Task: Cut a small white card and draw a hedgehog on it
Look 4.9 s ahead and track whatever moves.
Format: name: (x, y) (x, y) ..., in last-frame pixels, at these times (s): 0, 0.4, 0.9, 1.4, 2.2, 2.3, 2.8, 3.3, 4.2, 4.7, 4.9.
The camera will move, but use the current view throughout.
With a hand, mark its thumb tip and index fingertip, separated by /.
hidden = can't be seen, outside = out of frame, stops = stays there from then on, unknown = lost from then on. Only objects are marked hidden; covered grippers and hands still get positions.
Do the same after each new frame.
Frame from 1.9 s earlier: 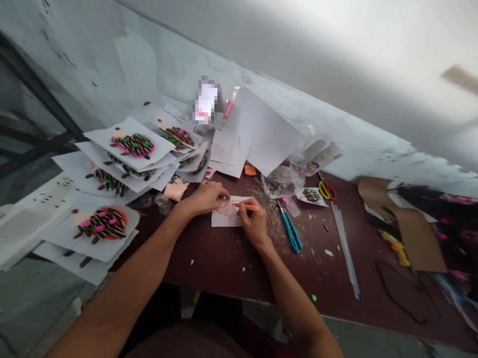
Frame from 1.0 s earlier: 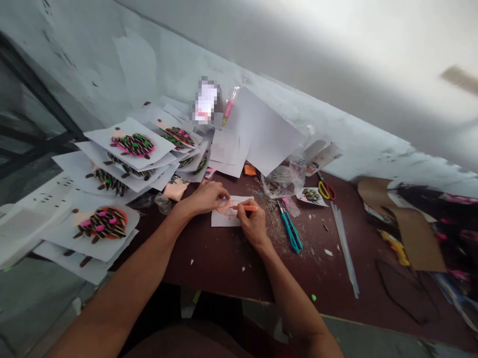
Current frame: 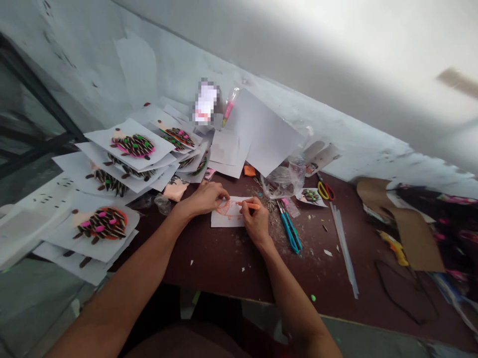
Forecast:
right hand: (243, 201)/(240, 207) (242, 202)/(239, 208) (243, 203)/(240, 210) (242, 204)/(240, 211) (245, 201)/(242, 206) (245, 201)/(242, 206) (245, 202)/(242, 207) (252, 199)/(251, 207) (247, 201)/(246, 208) (253, 199)/(252, 208) (252, 200)/(250, 208)

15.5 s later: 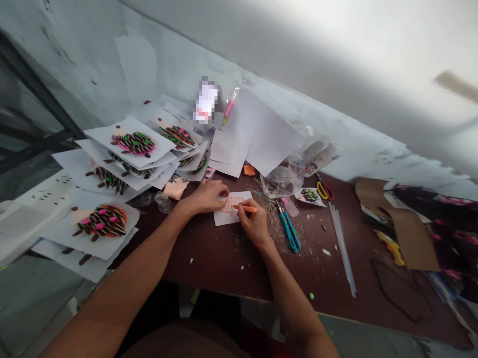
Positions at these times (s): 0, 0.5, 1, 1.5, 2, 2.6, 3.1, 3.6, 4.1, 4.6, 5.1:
orange marker pen: (245, 208) (247, 209) (245, 210) (249, 207) (246, 208) (250, 207) (249, 207) (253, 206) stops
right hand: (239, 205)/(238, 211) (241, 206)/(240, 212) (239, 207)/(239, 213) (244, 204)/(243, 209) (241, 204)/(241, 210) (246, 203)/(244, 209) (244, 205)/(243, 211) (247, 203)/(246, 209) stops

